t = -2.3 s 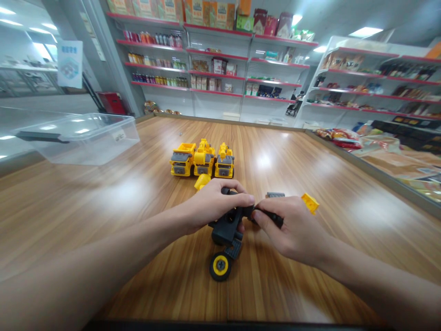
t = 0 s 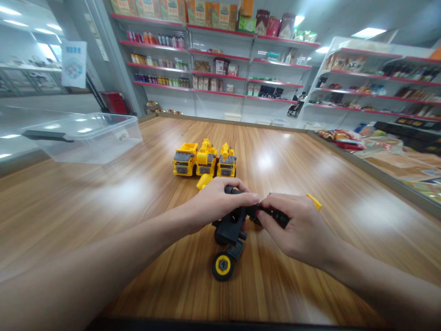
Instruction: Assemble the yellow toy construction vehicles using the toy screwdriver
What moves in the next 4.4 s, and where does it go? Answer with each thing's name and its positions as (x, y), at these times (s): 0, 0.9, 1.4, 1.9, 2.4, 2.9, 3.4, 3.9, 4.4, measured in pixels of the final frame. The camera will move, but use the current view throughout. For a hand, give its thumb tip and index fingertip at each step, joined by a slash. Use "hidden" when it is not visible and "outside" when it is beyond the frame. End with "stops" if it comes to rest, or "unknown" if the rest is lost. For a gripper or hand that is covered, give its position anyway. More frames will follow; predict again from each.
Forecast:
black toy truck chassis: (231, 220) (231, 220) (229, 219) (229, 220) (229, 219) (226, 187) (236, 186) (229, 193) (225, 191)
black toy screwdriver: (277, 215) (278, 214) (275, 218) (275, 218) (276, 216) (245, 256) (257, 245) (268, 234) (282, 220)
black wheel with yellow hub: (223, 266) (223, 266) (223, 266) (223, 266) (223, 266) (223, 266) (237, 263) (239, 264) (249, 208)
left hand: (261, 199)/(253, 203) (262, 198)/(253, 203) (261, 196)/(252, 204) (259, 197)/(252, 204) (257, 195)/(253, 204) (232, 164)/(235, 171) (237, 179)/(242, 173) (233, 192)/(238, 174) (230, 186)/(236, 172)
right hand: (262, 213)/(265, 223) (262, 211)/(268, 226) (261, 215)/(264, 224) (259, 215)/(268, 230) (259, 212)/(267, 231) (251, 262)/(228, 257) (247, 280)/(231, 265) (248, 279)/(238, 273) (257, 219)/(253, 211)

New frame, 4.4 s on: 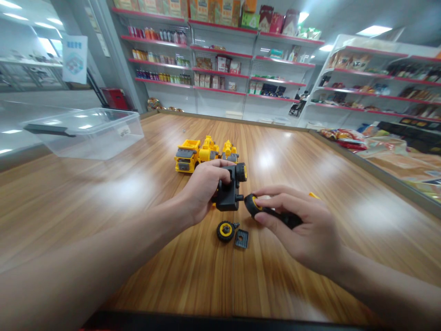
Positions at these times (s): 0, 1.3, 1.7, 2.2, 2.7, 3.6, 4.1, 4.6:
black toy truck chassis: (228, 188) (242, 190) (240, 186) (241, 189) (246, 184) (251, 182) stops
black toy screwdriver: (286, 218) (288, 207) (280, 208) (282, 212) (281, 218) (282, 216) (282, 215) (280, 212)
black wheel with yellow hub: (253, 205) (257, 195) (254, 199) (251, 205) (256, 206) (259, 204) stops
left hand: (233, 183)/(239, 170) (248, 185)/(250, 177) (260, 189)/(253, 173) (260, 194)/(252, 175) (264, 207)/(255, 162) (269, 209)/(259, 178) stops
right hand: (261, 216)/(256, 209) (261, 204)/(265, 202) (257, 207)/(262, 199) (259, 205)/(258, 216) (260, 213)/(260, 221) (262, 210)/(263, 217) (261, 210)/(261, 215) (261, 207)/(262, 209)

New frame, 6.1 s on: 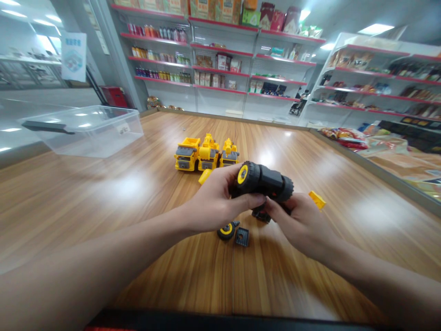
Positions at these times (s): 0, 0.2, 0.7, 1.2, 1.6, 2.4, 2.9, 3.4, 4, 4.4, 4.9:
black toy truck chassis: (265, 183) (258, 178) (252, 178) (248, 182) (251, 183) (249, 183) (250, 184) (250, 186) (249, 183) (245, 179) (245, 181)
black toy screwdriver: (284, 210) (281, 211) (278, 214) (279, 216) (280, 216) (279, 216) (277, 218) (278, 217) (278, 215) (278, 207) (277, 208)
black wheel with yellow hub: hidden (254, 205) (252, 203) (252, 204) (253, 209) (248, 211) (248, 211) (248, 212) (250, 206) (252, 200) (251, 200)
left hand: (269, 200)/(269, 187) (267, 192)/(267, 183) (265, 183)/(259, 186) (268, 191)/(256, 195) (268, 193)/(255, 200) (274, 200)/(260, 205) (272, 207)/(257, 202) (271, 199)/(258, 206) (266, 188)/(257, 193) (263, 189)/(260, 188) (259, 189)/(255, 192)
right hand: (263, 203)/(261, 215) (261, 207)/(259, 219) (260, 212)/(262, 225) (260, 209)/(263, 227) (260, 216)/(261, 226) (260, 214)/(256, 227) (260, 212)/(265, 232) (258, 216)/(251, 226) (260, 212)/(260, 226) (260, 202)/(259, 214) (262, 205)/(264, 221)

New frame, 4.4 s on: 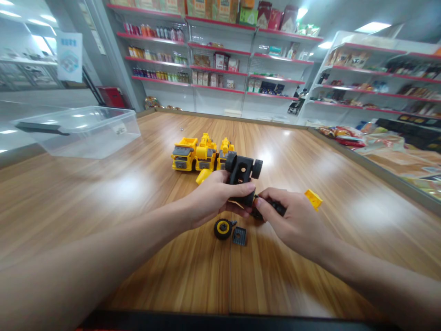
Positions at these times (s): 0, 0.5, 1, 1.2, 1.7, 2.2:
left hand: (259, 188)/(256, 187) (255, 188)/(251, 191) (251, 187)/(247, 189) (254, 188)/(249, 190) stops
right hand: (257, 201)/(256, 213) (258, 204)/(261, 220) (258, 207)/(258, 219) (256, 208)/(256, 218) (257, 204)/(261, 223) (256, 207)/(257, 222)

